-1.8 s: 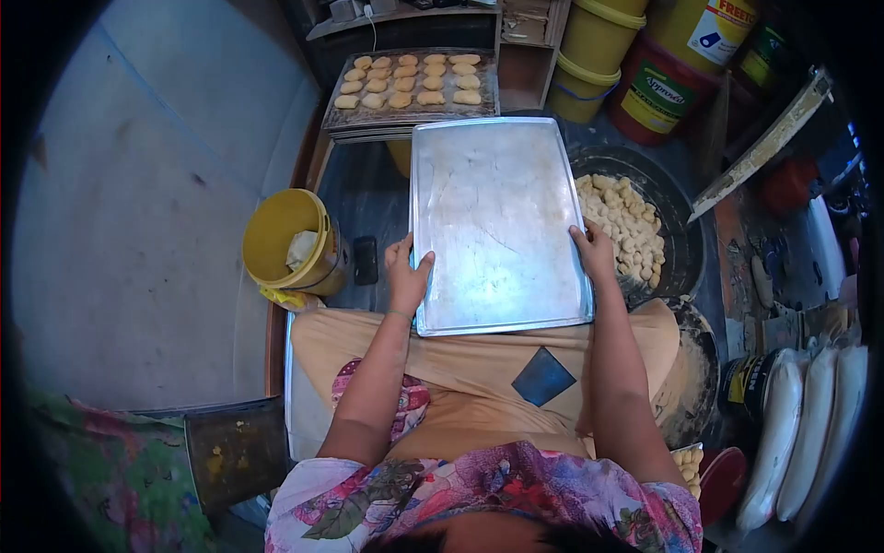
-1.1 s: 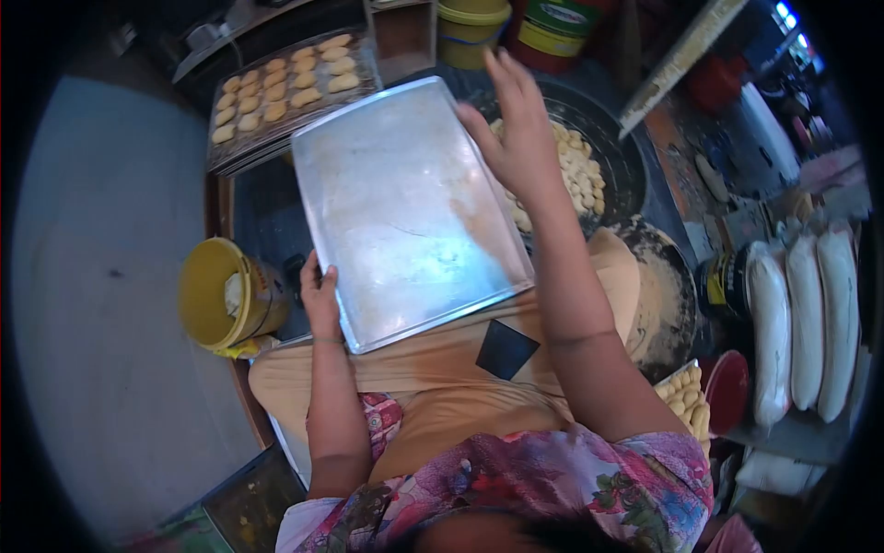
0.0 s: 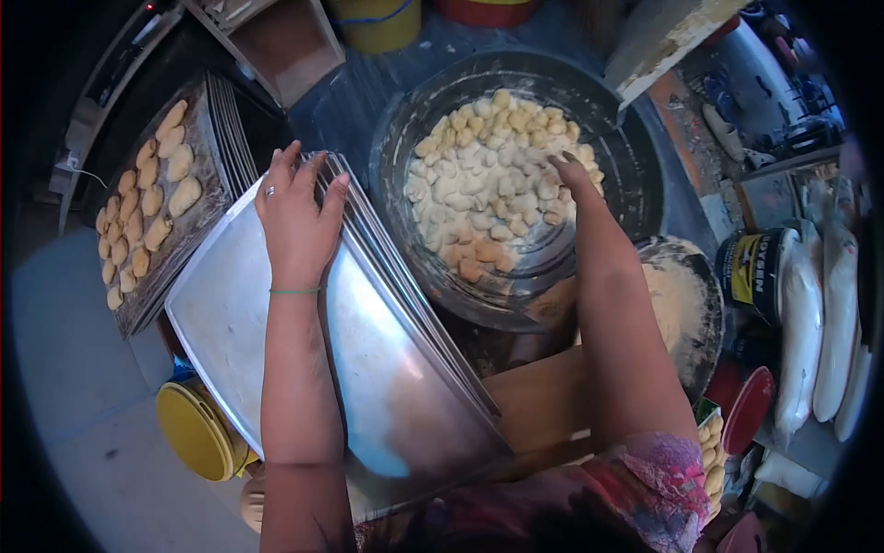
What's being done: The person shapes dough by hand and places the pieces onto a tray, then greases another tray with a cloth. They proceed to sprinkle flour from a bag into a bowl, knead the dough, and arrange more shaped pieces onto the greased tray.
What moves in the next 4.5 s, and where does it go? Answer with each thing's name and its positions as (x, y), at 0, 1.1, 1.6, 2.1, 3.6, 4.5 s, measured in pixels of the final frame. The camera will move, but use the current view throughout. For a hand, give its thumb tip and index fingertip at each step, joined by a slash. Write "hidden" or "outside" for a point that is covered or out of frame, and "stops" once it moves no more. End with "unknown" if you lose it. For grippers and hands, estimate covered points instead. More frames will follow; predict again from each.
stack of empty metal baking trays: (325, 332) (341, 300) (351, 307) (352, 300) (350, 294) (359, 284)
left hand: (341, 178)/(317, 156) (332, 174)/(317, 156) (328, 172)/(317, 155) (331, 169)/(320, 151) stops
right hand: (545, 155)/(559, 155) (508, 204)/(522, 177) (485, 194)/(498, 180) (455, 232)/(470, 196) (569, 184)/(585, 187) (517, 165)/(524, 157)

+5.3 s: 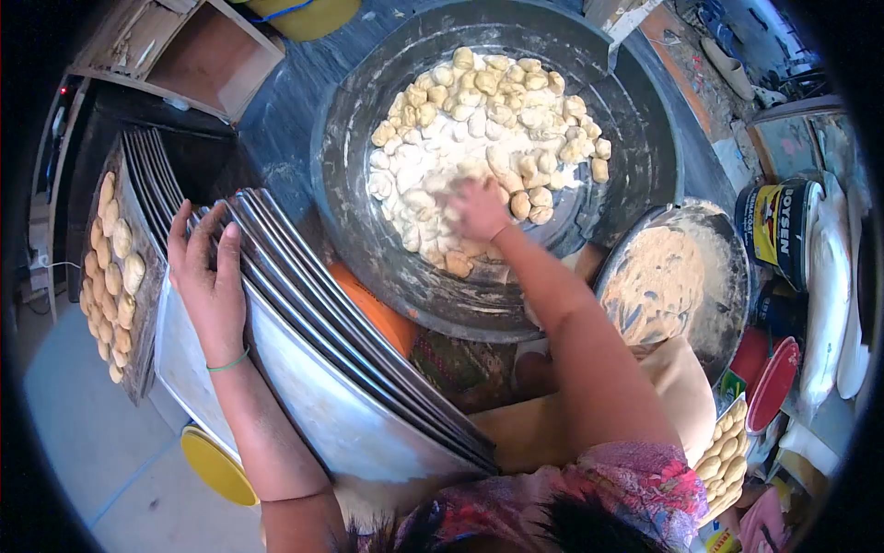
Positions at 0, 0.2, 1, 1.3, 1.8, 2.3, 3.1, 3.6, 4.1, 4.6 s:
stack of empty metal baking trays: (301, 366) (295, 363) (292, 365) (292, 372) (294, 373) (284, 394) (298, 394) (295, 404) (296, 430) (294, 435)
handful of dough pieces: hidden hidden hidden hidden hidden (471, 227) (506, 184) (323, 443) stops
left hand: (230, 230)/(218, 208) (228, 228)/(217, 208) (228, 229)/(215, 208) (228, 228)/(215, 209) (231, 226)/(218, 207) (228, 230)/(213, 211) (230, 231)/(213, 211) (244, 452)/(232, 434) (231, 465)/(222, 433) (233, 451)/(218, 424)
right hand: (447, 226)/(437, 193) (523, 150)/(555, 143) (514, 176)/(531, 151) (466, 209)/(495, 175) (448, 208)/(479, 175) (443, 270)/(476, 218) (488, 198)/(496, 156) (343, 493)/(289, 465) (331, 429)/(338, 351) (354, 457)/(337, 386)

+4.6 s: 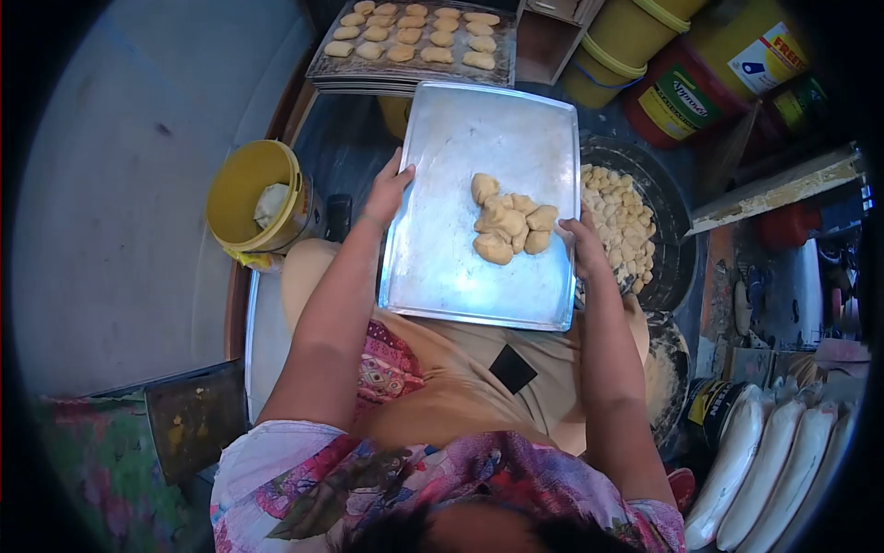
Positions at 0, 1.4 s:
small pale dough piece: (485, 188) (445, 102)
small pale dough piece: (543, 217) (475, 105)
left hand: (412, 167)/(403, 151) (449, 115)/(449, 106)
right hand: (562, 222)/(568, 201) (475, 112)/(477, 97)

